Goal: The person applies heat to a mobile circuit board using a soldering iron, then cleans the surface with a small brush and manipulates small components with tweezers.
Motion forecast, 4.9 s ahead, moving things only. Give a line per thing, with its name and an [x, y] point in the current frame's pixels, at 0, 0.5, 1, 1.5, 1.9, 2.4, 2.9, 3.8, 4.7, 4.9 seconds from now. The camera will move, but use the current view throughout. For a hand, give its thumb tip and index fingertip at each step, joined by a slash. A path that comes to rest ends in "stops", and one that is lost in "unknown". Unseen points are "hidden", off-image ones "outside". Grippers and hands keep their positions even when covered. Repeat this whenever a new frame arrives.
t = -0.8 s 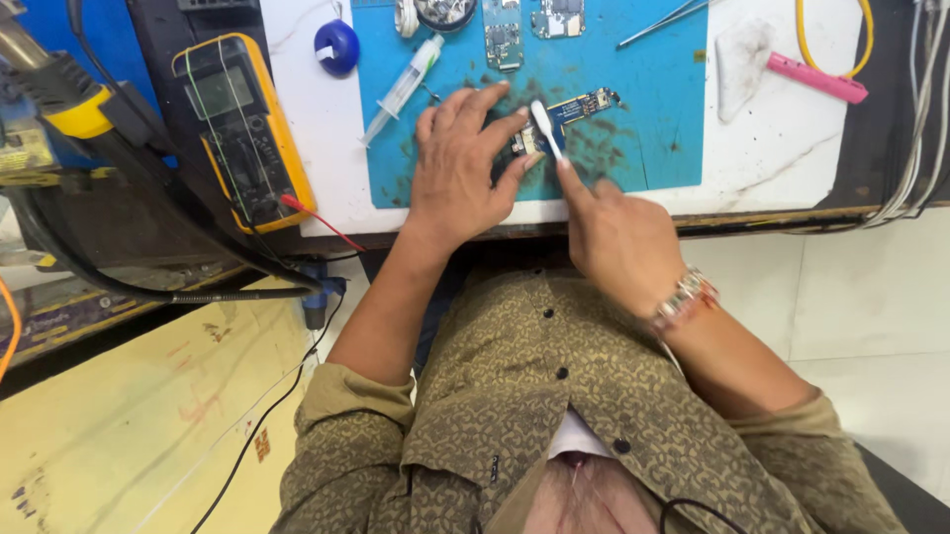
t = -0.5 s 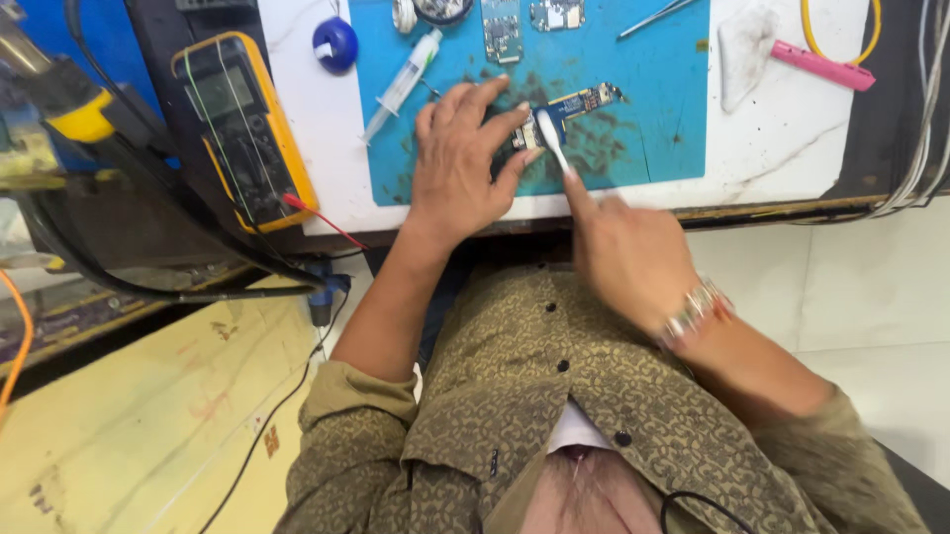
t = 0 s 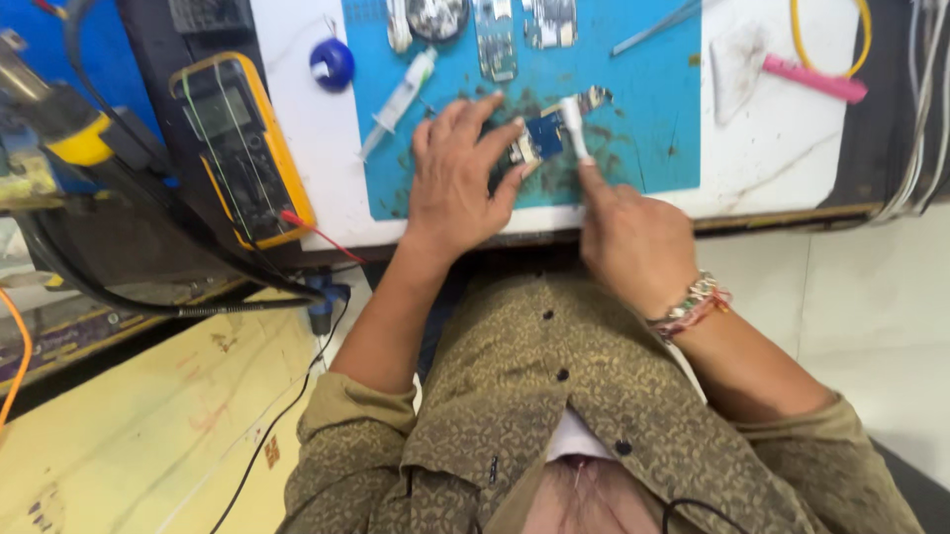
white and red toothbrush: [583, 154] [586, 141] [571, 162] [556, 155] [588, 149] [582, 167] [695, 66] hidden [767, 19] [767, 19]
metal tweezers: [656, 28] [656, 28] [656, 28] [656, 28] [656, 28] [656, 28] [656, 28] outside [654, 141] [666, 117]
left hand: [525, 169]/[515, 126] [523, 166]/[516, 122] [527, 167]/[518, 123] [529, 164]/[520, 119] [528, 171]/[519, 128] [525, 168]/[518, 124] [522, 169]/[511, 126] [532, 169]/[509, 131] [560, 177]/[541, 127] [551, 175]/[530, 120]
right hand: [594, 208]/[587, 161] [595, 198]/[586, 149] [585, 214]/[574, 170] [577, 213]/[567, 167] [601, 209]/[594, 158] [594, 221]/[584, 175] [690, 128]/[693, 100] outside [648, 139]/[640, 122] [668, 139]/[659, 122]

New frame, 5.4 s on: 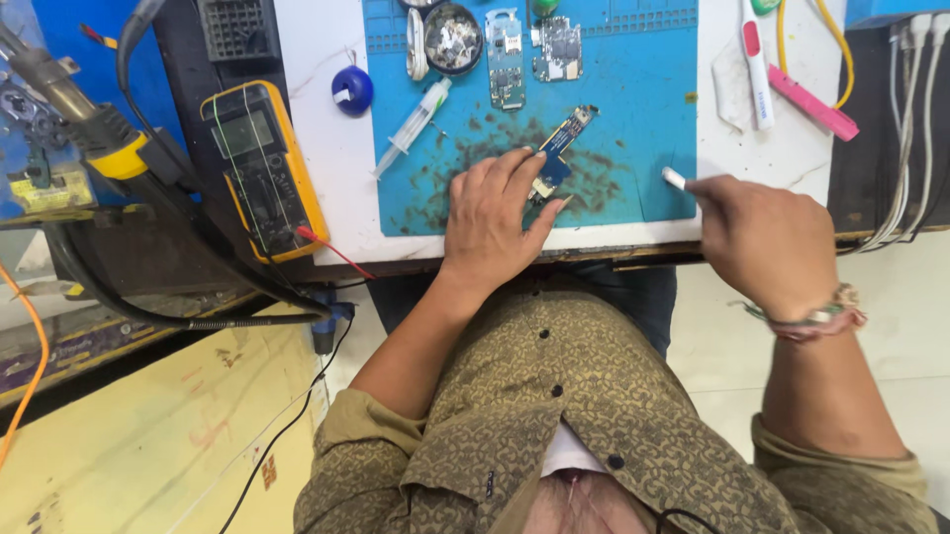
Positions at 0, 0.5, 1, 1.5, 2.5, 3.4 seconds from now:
metal tweezers: [698, 191] [604, 255] [669, 212] [700, 152] [654, 106] [640, 116]
left hand: [558, 203]/[539, 153] [558, 239]/[560, 227] [504, 229]/[497, 240] [507, 199]/[496, 163] [555, 192]/[534, 136] [554, 190]/[542, 162]
right hand: [713, 205]/[693, 193] [601, 258]/[611, 243] [673, 230]/[667, 213] [670, 196]/[694, 125] [609, 113]/[614, 110] [602, 116]/[610, 112]

